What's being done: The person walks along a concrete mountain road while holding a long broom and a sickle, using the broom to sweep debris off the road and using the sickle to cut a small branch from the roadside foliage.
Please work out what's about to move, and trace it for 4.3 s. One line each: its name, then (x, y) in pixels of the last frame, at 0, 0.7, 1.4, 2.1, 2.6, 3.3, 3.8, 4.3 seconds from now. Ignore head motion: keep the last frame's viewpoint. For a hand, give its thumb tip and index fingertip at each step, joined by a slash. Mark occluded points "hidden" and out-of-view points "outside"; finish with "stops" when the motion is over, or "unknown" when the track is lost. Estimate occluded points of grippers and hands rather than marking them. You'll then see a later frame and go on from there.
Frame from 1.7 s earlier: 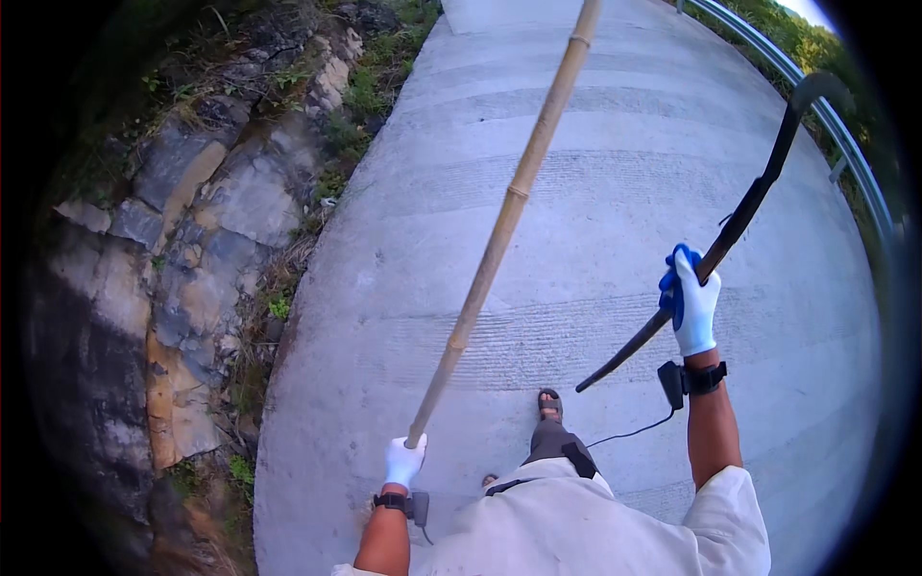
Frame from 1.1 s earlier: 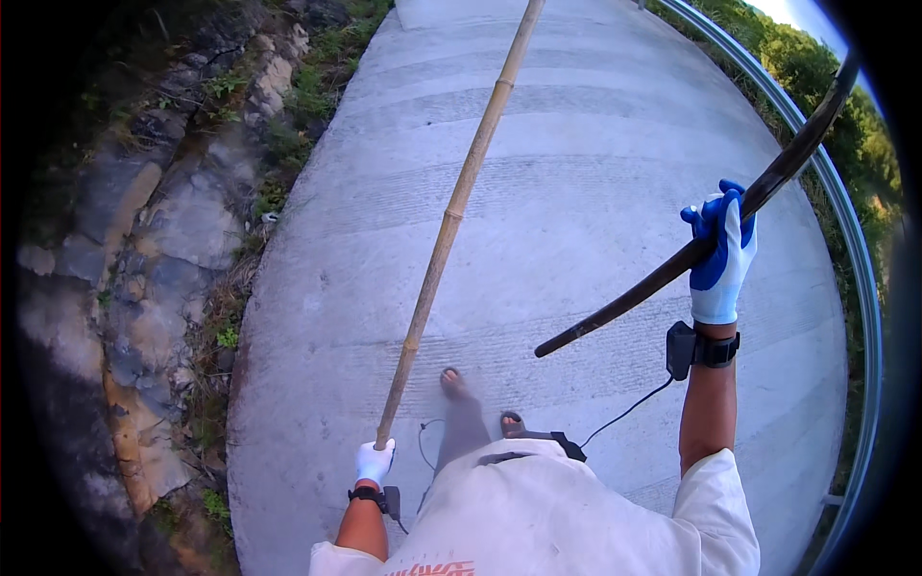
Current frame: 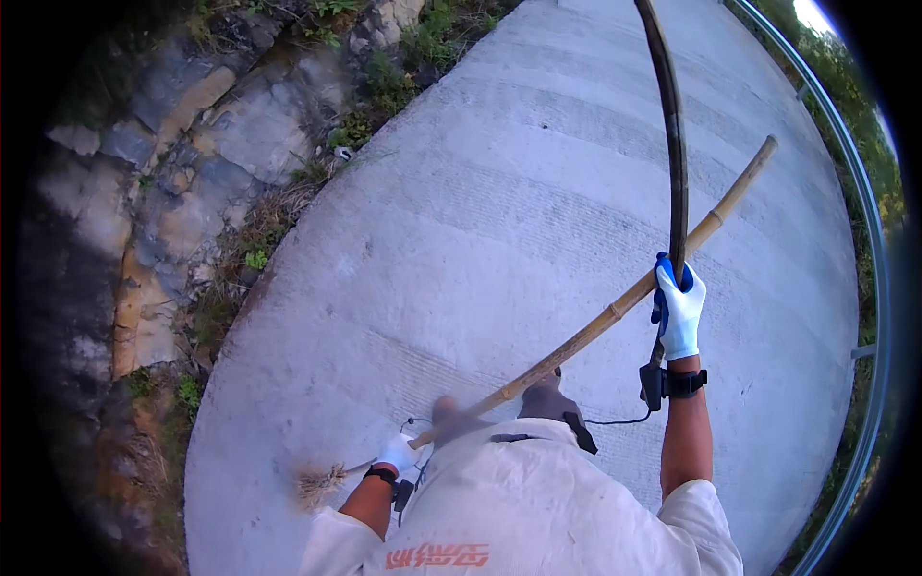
long bamboo broom: (555, 360) (607, 314) (598, 232) (558, 155) (430, 108) (329, 101) (307, 107) (280, 111)
long-handled sickle: (677, 158) (733, 95) (737, 94) outside outside outside outside outside
left hand: (425, 446)/(416, 449) (487, 376)/(475, 383) (499, 269)/(490, 272) (515, 273)/(503, 289) (422, 229)/(420, 245) (364, 182)/(363, 198) (337, 171)/(337, 185) (314, 172)/(315, 184)
right hand: (658, 262)/(661, 274) (719, 231)/(720, 241) (714, 188)/(714, 194) (604, 45)/(611, 54) (513, 31)/(519, 36) outside outside outside

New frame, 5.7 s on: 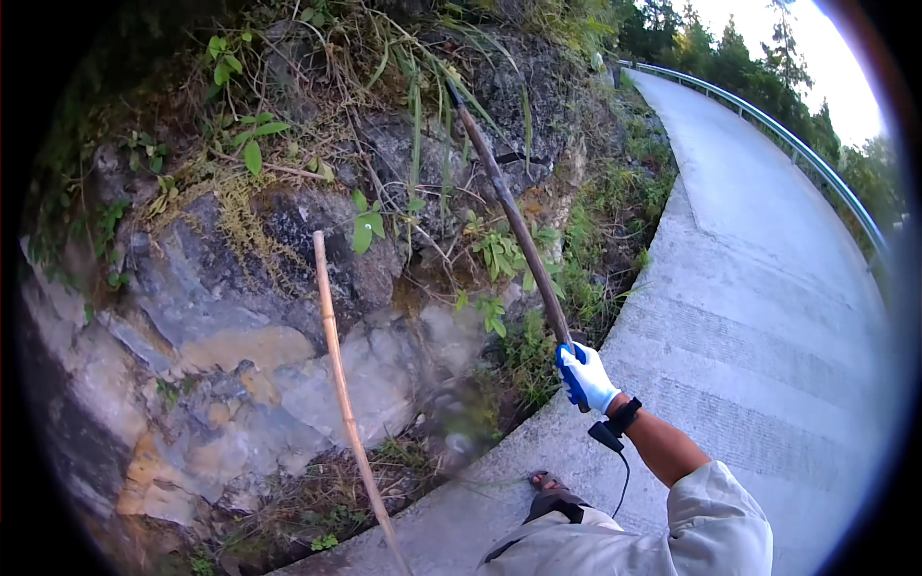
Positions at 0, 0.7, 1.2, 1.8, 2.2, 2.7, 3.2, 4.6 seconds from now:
long bamboo broom: (350, 425) (357, 415) (358, 409) (338, 426) (343, 440) (345, 452) (363, 442) (680, 325)
long-handled sickle: (504, 194) (473, 109) (447, 18) (438, 232) (478, 222) (693, 284) (744, 379) (841, 419)
sprig of long green leaves: (439, 86) (502, 8) (502, 8) (397, 180) (420, 202) stops
left hand: outside outside outside outside outside outside outside (670, 450)/(665, 453)
right hand: (559, 351)/(564, 360) (507, 216)/(508, 232) (453, 95)/(446, 121) (538, 380)/(538, 388) (555, 376)/(560, 385) (655, 404)/(659, 407) (713, 432)/(713, 447) (820, 438)/(819, 444)

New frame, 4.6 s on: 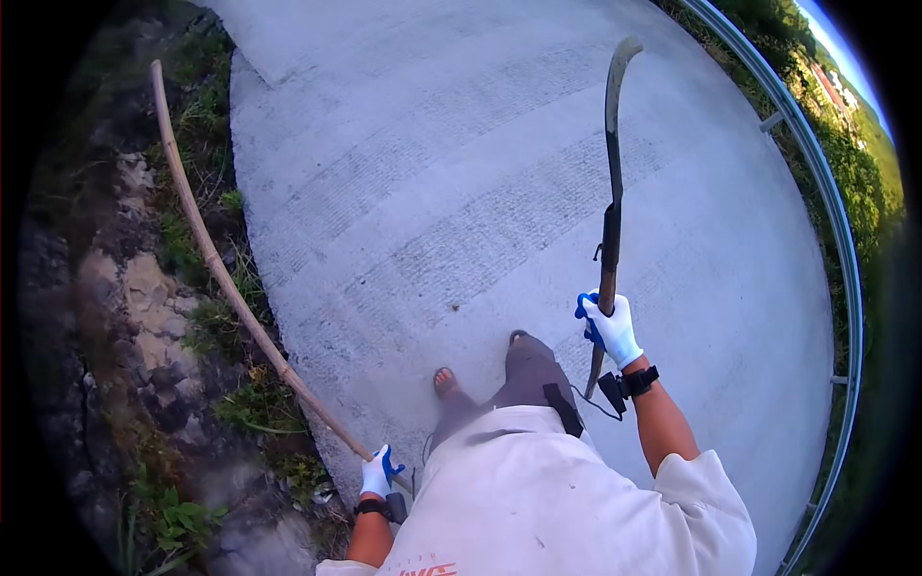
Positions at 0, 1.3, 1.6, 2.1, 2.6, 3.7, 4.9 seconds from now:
long bamboo broom: (259, 334) (394, 171) (391, 113) (420, 72) (434, 46) (470, 16) (409, 10)
long-handled sickle: (611, 230) (341, 8) (342, 11) outside outside outside outside
left hand: (387, 445)/(387, 452) (449, 317)/(450, 332) (442, 285)/(440, 301) (470, 242)/(468, 258) (482, 194)/(473, 211) (495, 69)/(498, 80) (405, 15)/(404, 18)
right hand: (581, 301)/(585, 310) (379, 40)/(393, 38) (377, 35)/(398, 33) (408, 9)/(416, 9) outside outside outside

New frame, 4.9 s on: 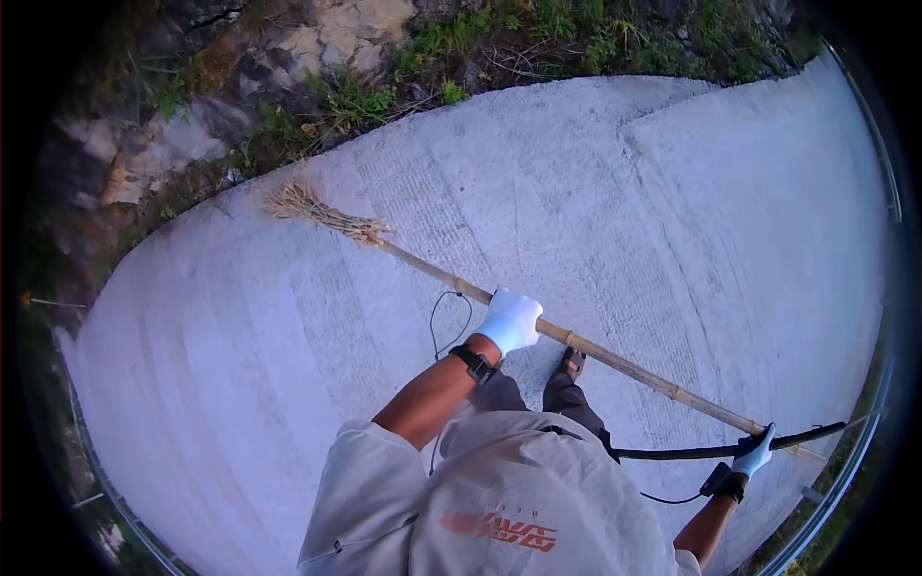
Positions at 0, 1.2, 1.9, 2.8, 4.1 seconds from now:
long bamboo broom: (562, 336) (521, 381) (589, 433) (732, 412) (816, 373)
long-handled sickle: (771, 444) (733, 457) (736, 493) (818, 459) (862, 388)
left hand: (532, 327)/(530, 324) (431, 330)/(432, 326) (486, 385)/(479, 376) (627, 359)/(612, 348) (752, 354)/(736, 347)
right hand: (777, 421)/(765, 431) (687, 451)/(675, 460) (713, 477)/(706, 484) (810, 443)/(803, 449) (857, 379)/(852, 385)

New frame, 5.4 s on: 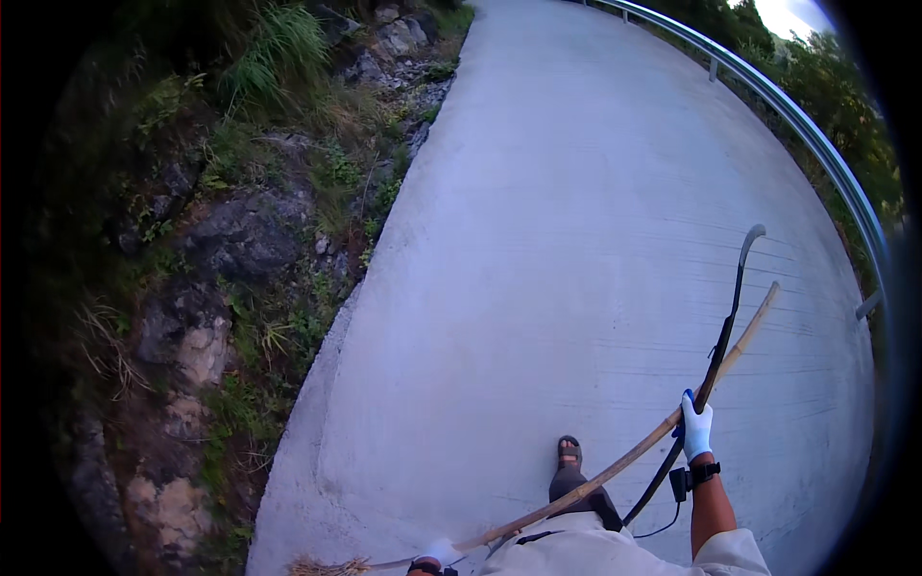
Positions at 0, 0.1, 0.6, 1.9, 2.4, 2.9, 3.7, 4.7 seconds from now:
long bamboo broom: (583, 490) (596, 442) (567, 375) (490, 315) (472, 316) (457, 333) (556, 234) (550, 157)
long-handled sickle: (715, 367) (692, 313) (617, 219) (487, 185) (467, 161) (559, 167) (618, 111) (661, 68)
left hand: (468, 549)/(456, 548) (481, 540)/(470, 543) (490, 503)/(478, 497) (463, 446)/(461, 450) (468, 447)/(465, 451) (419, 408)/(414, 410) (488, 351)/(482, 362) (511, 198)/(507, 207)
right hand: (689, 389)/(688, 404) (670, 337)/(671, 347) (598, 254)/(605, 264) (485, 207)/(495, 217) (461, 187)/(468, 193) (542, 182)/(548, 197) (597, 129)/(599, 138) (646, 77)/(648, 85)

